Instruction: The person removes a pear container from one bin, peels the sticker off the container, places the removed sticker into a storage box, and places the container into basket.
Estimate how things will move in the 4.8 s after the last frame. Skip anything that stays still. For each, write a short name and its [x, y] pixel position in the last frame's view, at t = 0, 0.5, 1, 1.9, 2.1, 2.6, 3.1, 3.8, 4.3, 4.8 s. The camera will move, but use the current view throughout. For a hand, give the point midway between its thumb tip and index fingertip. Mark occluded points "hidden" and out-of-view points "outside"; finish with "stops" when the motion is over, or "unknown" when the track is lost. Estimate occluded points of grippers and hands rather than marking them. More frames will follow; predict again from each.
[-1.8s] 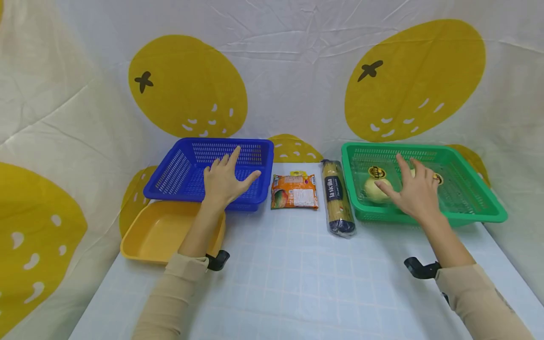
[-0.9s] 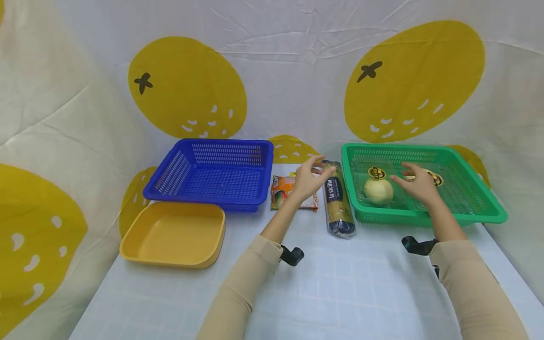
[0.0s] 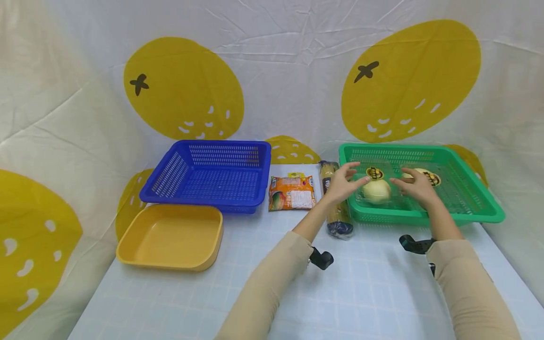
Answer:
clear plastic container with pear: [375, 186] [375, 186] [378, 186] [383, 175] [385, 173] [386, 171] [385, 170] [365, 173] [347, 182] [333, 194]
yellow and black sticker: [374, 173] [374, 173] [374, 173] [382, 164] [383, 161] [386, 158] [384, 157] [363, 161] [347, 169] [332, 182]
left hand: [366, 169] [379, 167] [381, 170] [378, 173] [376, 172] [372, 169] [369, 166] [346, 174] [327, 185] [310, 203]
right hand: [400, 173] [399, 173] [398, 173] [414, 170] [417, 168] [422, 165] [418, 162] [397, 167] [379, 174] [366, 186]

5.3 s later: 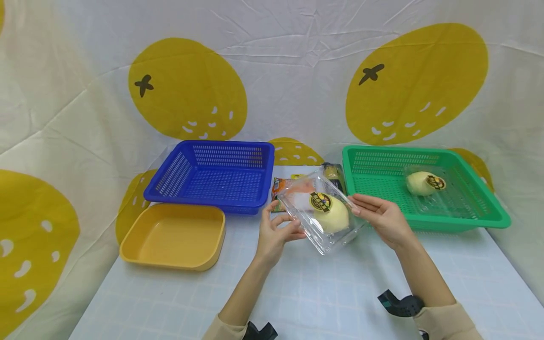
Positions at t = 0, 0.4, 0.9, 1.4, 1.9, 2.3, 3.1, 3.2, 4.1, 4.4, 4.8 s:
clear plastic container with pear: [320, 212] [312, 226] [302, 241] [299, 245] [296, 247] [296, 247] [299, 248] stops
yellow and black sticker: [320, 201] [310, 215] [300, 231] [296, 236] [294, 238] [293, 238] [296, 242] stops
left hand: [288, 213] [278, 221] [271, 239] [271, 248] [268, 253] [268, 255] [267, 260] [263, 252] [291, 233] [294, 235] [295, 235]
right hand: [354, 204] [343, 214] [331, 226] [324, 228] [319, 227] [315, 225] [334, 229] [335, 232] [331, 237] stops

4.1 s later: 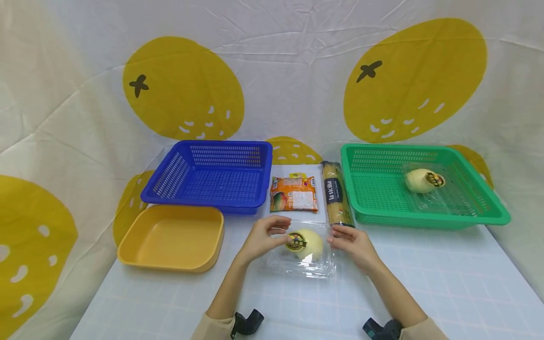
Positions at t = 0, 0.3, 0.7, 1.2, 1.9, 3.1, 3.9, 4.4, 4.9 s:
left hand: [290, 233] [293, 235] [294, 235] [293, 239] [292, 240] [293, 244] [293, 246] [286, 236] [269, 232]

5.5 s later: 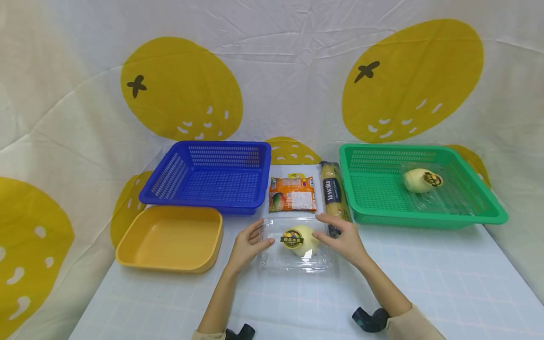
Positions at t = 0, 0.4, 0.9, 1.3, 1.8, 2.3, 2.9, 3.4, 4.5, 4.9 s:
left hand: [266, 230] [267, 231] [267, 231] [266, 232] [267, 232] [267, 232] [267, 232] [267, 232] [267, 233] [283, 241]
right hand: [316, 227] [294, 235] [294, 238] [293, 239] [293, 239] [294, 241] [295, 241] [296, 235] [310, 225] [325, 229]

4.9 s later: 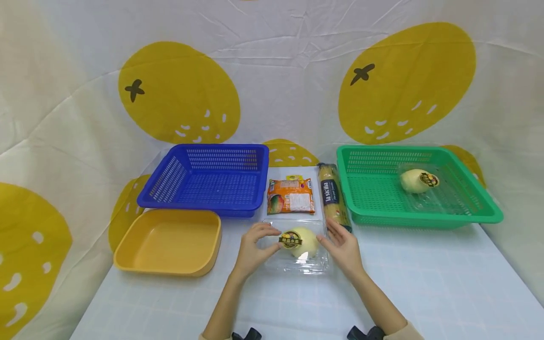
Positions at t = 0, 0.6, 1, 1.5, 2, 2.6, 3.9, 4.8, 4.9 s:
left hand: [282, 243] [291, 252] [289, 251] [287, 250] [287, 251] [287, 250] [287, 242] stops

